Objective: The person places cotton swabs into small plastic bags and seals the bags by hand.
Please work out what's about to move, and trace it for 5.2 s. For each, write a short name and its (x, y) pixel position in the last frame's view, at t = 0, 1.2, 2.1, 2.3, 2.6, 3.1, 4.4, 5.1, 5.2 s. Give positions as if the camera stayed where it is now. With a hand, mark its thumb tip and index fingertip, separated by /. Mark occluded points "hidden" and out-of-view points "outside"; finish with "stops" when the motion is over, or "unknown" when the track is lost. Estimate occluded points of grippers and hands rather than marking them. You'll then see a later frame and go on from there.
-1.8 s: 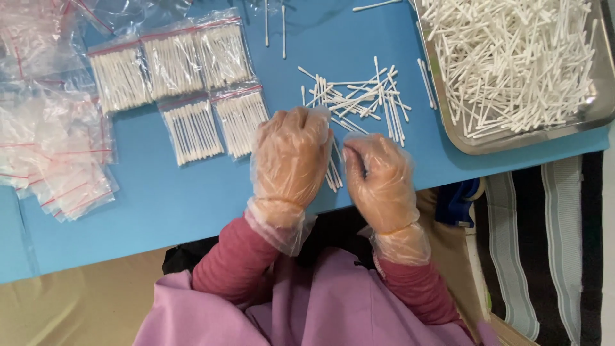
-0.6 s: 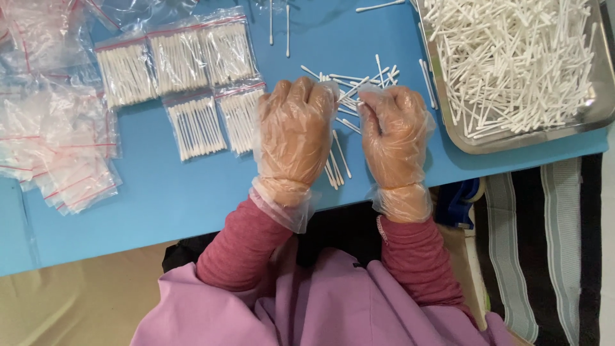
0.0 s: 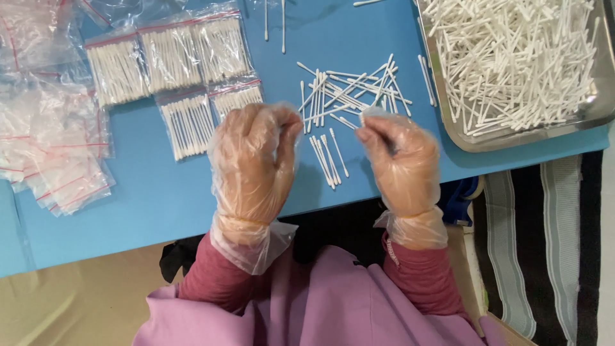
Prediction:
white cotton swab: (366, 113) (366, 151) hidden hidden hidden hidden hidden hidden hidden
left hand: (296, 120)/(293, 122) (329, 174)/(320, 171) (334, 130)/(325, 134) (336, 106)/(336, 112) (340, 100)/(341, 100) (333, 99)/(339, 100) (330, 133)/(321, 137) (334, 99)/(339, 102) (334, 95)/(341, 97)
right hand: (353, 126)/(360, 121) (359, 150)/(359, 152) (371, 111)/(367, 110) (368, 102)/(371, 100) (364, 109)/(369, 108) (373, 110)/(375, 114) (345, 144)/(351, 147) (360, 104)/(365, 109) (370, 104)/(372, 107)

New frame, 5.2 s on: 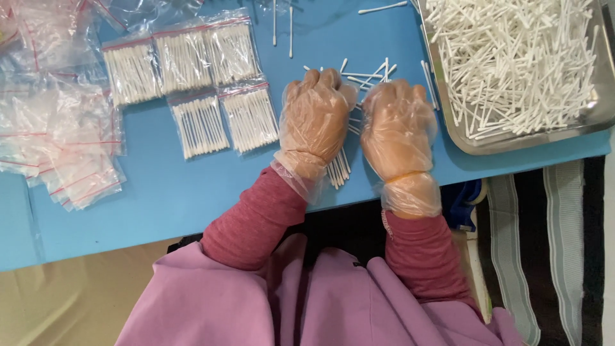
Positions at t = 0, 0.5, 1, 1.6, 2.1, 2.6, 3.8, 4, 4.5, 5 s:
white cotton swab: hidden (392, 116) (343, 126) hidden hidden hidden hidden hidden hidden hidden
white cotton swab: hidden hidden hidden hidden hidden hidden (387, 102) (383, 125) hidden hidden
left hand: (338, 99)/(346, 101) (369, 108)/(373, 113) (319, 127)/(320, 124) (347, 170)/(353, 164) (348, 173)/(347, 172) (357, 169)/(348, 169) (351, 106)/(370, 94) (366, 137)/(356, 162) (344, 144)/(337, 157) (342, 94)/(351, 98)
right hand: (373, 108)/(375, 111) (385, 109)/(386, 111) (338, 147)/(341, 144) (362, 124)/(341, 121) (364, 112)/(352, 115) (399, 113)/(401, 107) (392, 101)/(396, 99) (382, 127)/(384, 132) (348, 149)/(352, 151) (377, 104)/(377, 101)

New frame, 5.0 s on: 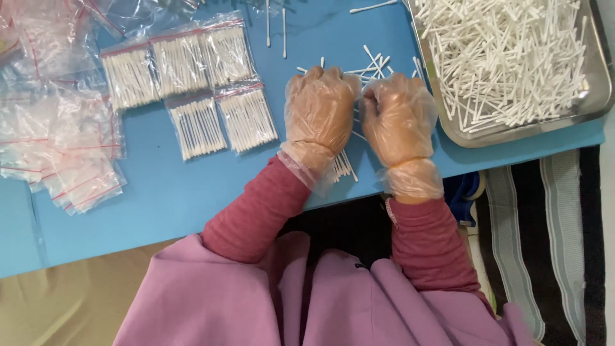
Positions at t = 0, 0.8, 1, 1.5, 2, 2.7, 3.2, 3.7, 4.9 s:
white cotton swab: hidden (366, 87) (366, 101) (354, 153) stops
left hand: (336, 93)/(345, 96) (341, 98)/(348, 85) (343, 118)/(347, 76) (331, 154)/(331, 125) (334, 145)/(336, 133) (327, 71)/(329, 68) (327, 70)/(331, 73) (321, 76)/(325, 70) (319, 88)/(324, 86)
right hand: (371, 101)/(371, 99) (378, 93)/(371, 96) (384, 100)/(377, 113) (346, 170)/(357, 156) (343, 181)/(349, 152) (354, 79)/(350, 79) (360, 87)/(352, 74) (374, 79)/(363, 75) (360, 88)/(355, 77)

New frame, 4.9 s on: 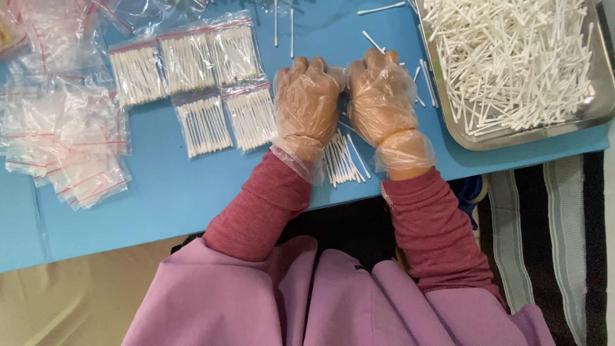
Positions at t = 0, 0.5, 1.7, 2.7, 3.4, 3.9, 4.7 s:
white cotton swab: (411, 90) (411, 90) (411, 90) (404, 87) (386, 108) (372, 125) hidden
left hand: (324, 89)/(329, 88) (356, 91)/(360, 74) (335, 154)/(330, 155) (363, 82)/(373, 76) (335, 130)/(333, 135) (331, 170)/(326, 164) (366, 124)/(368, 130)
right hand: (364, 90)/(360, 78) (398, 86)/(400, 89) (388, 132)/(389, 125) (399, 111)/(400, 107) (389, 133)/(384, 125) (359, 152)/(357, 149) (392, 132)/(402, 132)

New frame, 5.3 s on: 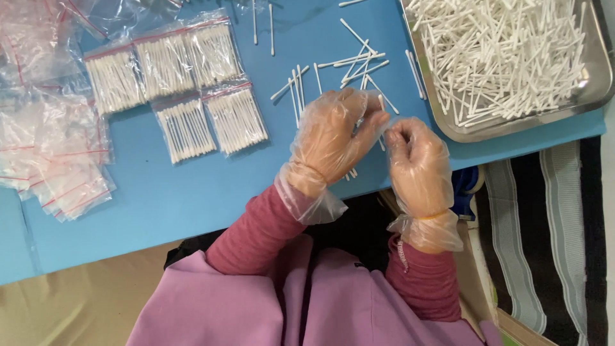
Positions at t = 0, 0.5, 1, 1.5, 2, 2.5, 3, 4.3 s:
left hand: (388, 113)/(380, 116) (348, 121)/(348, 119) (343, 122)/(350, 118) (343, 154)/(332, 162) (339, 139)/(333, 153) (373, 111)/(367, 113) (369, 126)/(351, 142) (327, 120)/(324, 126)
right hand: (395, 133)/(391, 142) (393, 131)/(395, 137) (393, 126)/(394, 136) (348, 166)/(348, 170) (378, 138)/(378, 137) (388, 116)/(397, 124) (373, 143)/(366, 148) (375, 114)/(373, 115)

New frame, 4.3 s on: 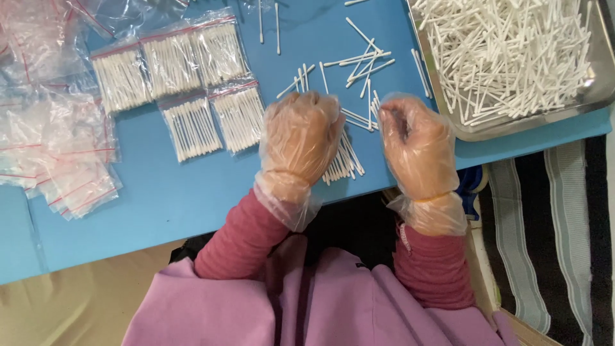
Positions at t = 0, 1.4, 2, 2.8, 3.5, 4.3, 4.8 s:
small clear zip bag with red seal: (86, 193) (86, 193) (86, 193) (86, 193) (164, 169) (87, 239) (36, 287)
left hand: (334, 116)/(331, 122) (318, 85)/(331, 68) (329, 162)/(322, 147) (210, 181)/(204, 173) (216, 167)/(201, 153) (214, 218)/(206, 190) (187, 210)/(211, 198)
right hand: (383, 110)/(381, 111) (384, 86)/(360, 80) (348, 151)/(350, 150) (268, 189)/(266, 184) (238, 186)/(240, 155) (248, 196)/(245, 198) (253, 202)/(254, 194)

